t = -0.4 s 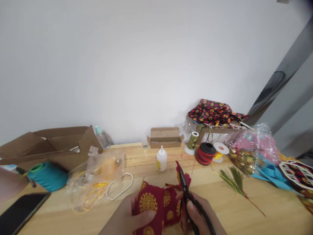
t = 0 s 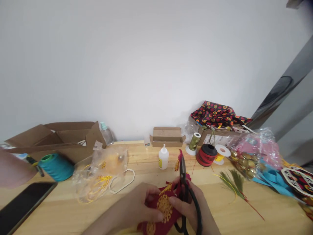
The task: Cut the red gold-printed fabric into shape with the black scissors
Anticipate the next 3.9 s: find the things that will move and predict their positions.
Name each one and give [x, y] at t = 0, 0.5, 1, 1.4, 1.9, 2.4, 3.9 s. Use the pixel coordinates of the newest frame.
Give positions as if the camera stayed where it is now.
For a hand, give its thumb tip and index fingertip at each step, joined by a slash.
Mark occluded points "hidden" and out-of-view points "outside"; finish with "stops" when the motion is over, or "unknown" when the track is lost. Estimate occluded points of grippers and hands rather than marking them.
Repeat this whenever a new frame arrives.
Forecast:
red gold-printed fabric piece: [160, 210] [155, 194] [151, 211] [141, 212] [131, 198] [144, 209] [145, 200]
black scissors: [184, 193] [184, 196] [172, 199] [173, 193] [172, 196] [165, 197] [168, 193]
left hand: [160, 219]/[166, 208] [158, 188]/[154, 182] [155, 199]/[155, 195] [147, 198]/[146, 191] [136, 188]/[134, 180] [137, 187]/[152, 187] [144, 189]/[147, 178]
right hand: [169, 197]/[174, 186] [170, 193]/[178, 187] [163, 195]/[164, 190] [165, 187]/[165, 182] [182, 191]/[163, 195] [152, 206]/[155, 192] [153, 196]/[157, 185]

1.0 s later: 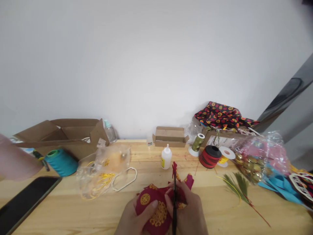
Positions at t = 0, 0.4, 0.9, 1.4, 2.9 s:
red gold-printed fabric piece: [154, 210] [143, 211] [133, 197] [147, 208] [148, 200]
black scissors: [175, 199] [176, 194] [175, 196] [167, 197] [171, 194]
left hand: [158, 199]/[158, 194] [150, 197]/[148, 190] [139, 187]/[136, 178] [140, 185]/[155, 187] [147, 188]/[150, 177]
right hand: [166, 195]/[166, 190] [168, 187]/[168, 182] [186, 192]/[166, 195] [155, 206]/[158, 192] [156, 195]/[160, 185]

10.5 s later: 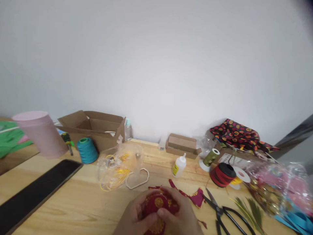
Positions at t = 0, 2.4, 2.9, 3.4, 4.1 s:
red gold-printed fabric piece: [158, 209] [144, 212] hidden hidden [143, 219]
left hand: [159, 210]/[159, 190] [140, 219]/[144, 195] [22, 204]/[29, 191] outside/[8, 194] [14, 225]/[24, 205]
right hand: [163, 211]/[164, 191] [153, 208]/[151, 193] unknown

